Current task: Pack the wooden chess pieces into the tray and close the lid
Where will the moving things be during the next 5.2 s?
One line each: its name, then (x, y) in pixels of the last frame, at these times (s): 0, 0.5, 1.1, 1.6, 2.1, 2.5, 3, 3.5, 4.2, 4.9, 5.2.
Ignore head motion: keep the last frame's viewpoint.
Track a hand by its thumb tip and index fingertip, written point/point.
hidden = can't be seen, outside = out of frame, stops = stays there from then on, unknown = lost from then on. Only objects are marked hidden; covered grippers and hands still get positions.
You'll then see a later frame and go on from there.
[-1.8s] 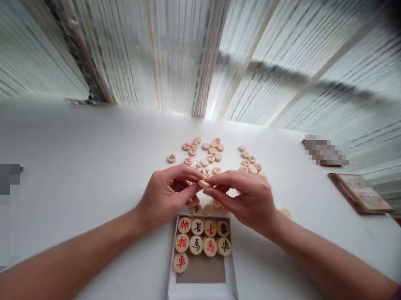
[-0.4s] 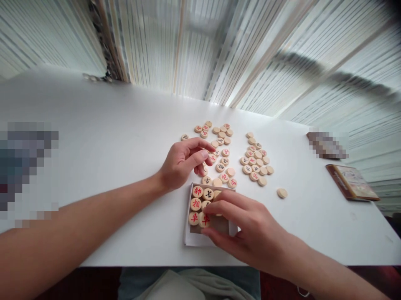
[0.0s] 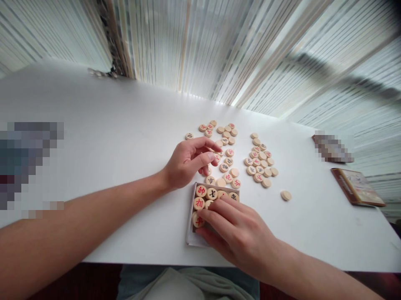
left hand: (215, 158)/(220, 154) (215, 158)/(221, 155) (203, 141)/(204, 155) (204, 139)/(202, 155) (206, 147)/(203, 159) (200, 112)/(202, 128) (201, 118)/(202, 132) (214, 132)/(213, 144) (211, 129)/(213, 136) (209, 133)/(213, 135) (216, 145)/(218, 144)
right hand: (200, 224)/(198, 221) (203, 226)/(199, 225) (231, 168)/(234, 175) (242, 162)/(244, 174) (247, 156)/(240, 157) (253, 153)/(248, 148) (253, 152)/(251, 145) (256, 149)/(253, 146) (254, 122)/(249, 125) (242, 142)/(239, 147) (243, 146)/(239, 151)

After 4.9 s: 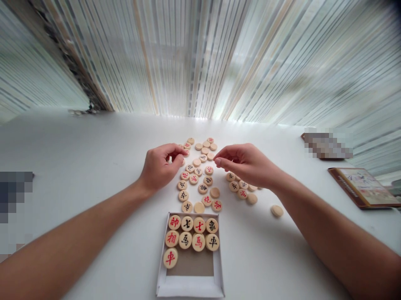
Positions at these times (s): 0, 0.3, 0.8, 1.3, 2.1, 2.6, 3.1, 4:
round wooden chess piece with black 炮 character: (190, 168) (190, 168) (189, 167) (201, 160) (193, 176) (195, 178) (195, 174) (196, 179)
left hand: (182, 156)/(187, 157) (192, 167)/(194, 165) (193, 168)/(196, 157) (203, 167)/(204, 155) (199, 176)/(200, 168) (199, 179)/(203, 173) (198, 179)/(202, 164) (199, 182)/(201, 177)
right hand: (214, 162)/(214, 166) (214, 167)/(213, 171) (215, 169)/(215, 173) (207, 169)/(207, 172) (194, 172)/(194, 180) (192, 178)/(194, 182) (195, 174)/(191, 169) (192, 181)/(195, 181)

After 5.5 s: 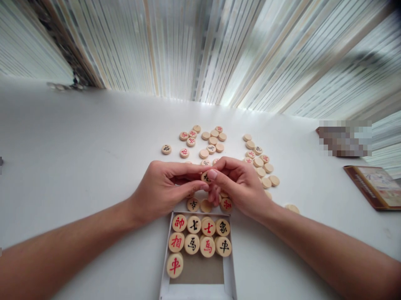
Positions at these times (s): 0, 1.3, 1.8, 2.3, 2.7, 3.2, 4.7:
left hand: (208, 186)/(217, 166) (201, 178)/(212, 167) (203, 177)/(208, 158) (209, 178)/(210, 164) (207, 178)/(210, 164) (209, 186)/(215, 167) (208, 187)/(216, 172)
right hand: (204, 178)/(211, 181) (208, 182)/(204, 171) (209, 180)/(209, 162) (205, 180)/(207, 163) (206, 179)/(207, 179) (200, 190)/(205, 178) (207, 181)/(199, 188)

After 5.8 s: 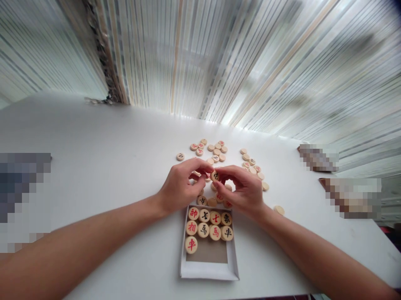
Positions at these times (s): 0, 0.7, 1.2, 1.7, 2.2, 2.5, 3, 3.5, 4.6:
round wooden chess piece with black 炮 character: (214, 177) (213, 251) (204, 249) (203, 248) (203, 246) stops
round wooden chess piece with black 炮 character: hidden hidden hidden hidden hidden (221, 179) (221, 179) (222, 179) (211, 171)
left hand: (206, 177)/(214, 172) (210, 179)/(214, 178) (210, 179)/(215, 179) (210, 179)/(215, 179) (209, 178)/(215, 178) (208, 177)/(213, 176) (207, 173)/(212, 173) (207, 175)/(212, 174) (211, 169)/(214, 170)
right hand: (214, 182)/(214, 172) (219, 255)/(212, 251) (208, 259)/(204, 253) (210, 256)/(207, 256) (209, 253)/(205, 253) (229, 224)/(224, 224) (225, 178)/(222, 175) (222, 182)/(223, 180) (214, 168)/(213, 168)

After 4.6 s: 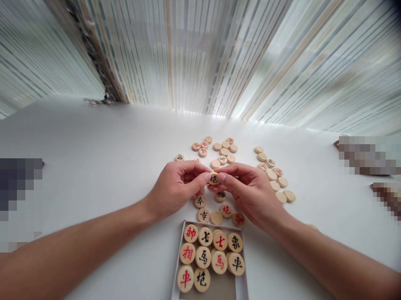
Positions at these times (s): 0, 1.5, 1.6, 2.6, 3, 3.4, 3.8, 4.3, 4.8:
left hand: (213, 175)/(218, 178) (219, 190)/(218, 172) (219, 190)/(219, 172) (219, 192)/(215, 177) (217, 183)/(216, 181) (215, 180)/(215, 178) (218, 189)/(216, 179) (218, 185)/(218, 168) (221, 184)/(216, 176)
right hand: (217, 176)/(216, 175) (213, 192)/(214, 170) (213, 192)/(214, 171) (216, 182)/(215, 171) (213, 191)/(215, 177) (216, 181)/(214, 174) (216, 187)/(218, 175) (218, 182)/(215, 168) (223, 174)/(215, 170)

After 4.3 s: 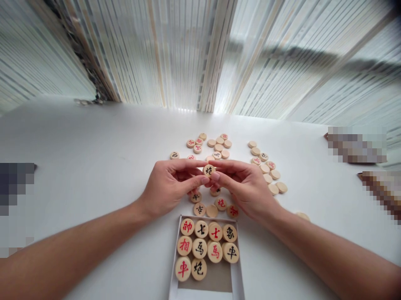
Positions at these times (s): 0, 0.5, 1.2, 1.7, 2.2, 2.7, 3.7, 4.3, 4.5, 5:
round wooden chess piece with black 炮 character: (209, 171) (211, 172) (210, 175) (212, 177) (213, 179) (213, 178) (213, 179) (214, 283) (201, 284) (197, 276)
left hand: (212, 180)/(211, 164) (214, 179)/(210, 171) (212, 179)/(210, 170) (214, 190)/(218, 176) (213, 187)/(216, 172) (214, 185)/(215, 175) (202, 176)/(205, 173) stops
right hand: (211, 177)/(208, 164) (215, 169)/(208, 165) (206, 184)/(206, 169) (205, 182)/(212, 187) (211, 184)/(201, 177) (205, 187)/(201, 177) (207, 191)/(210, 175) (219, 289)/(212, 277) (207, 295)/(199, 282) (213, 294)/(207, 291)

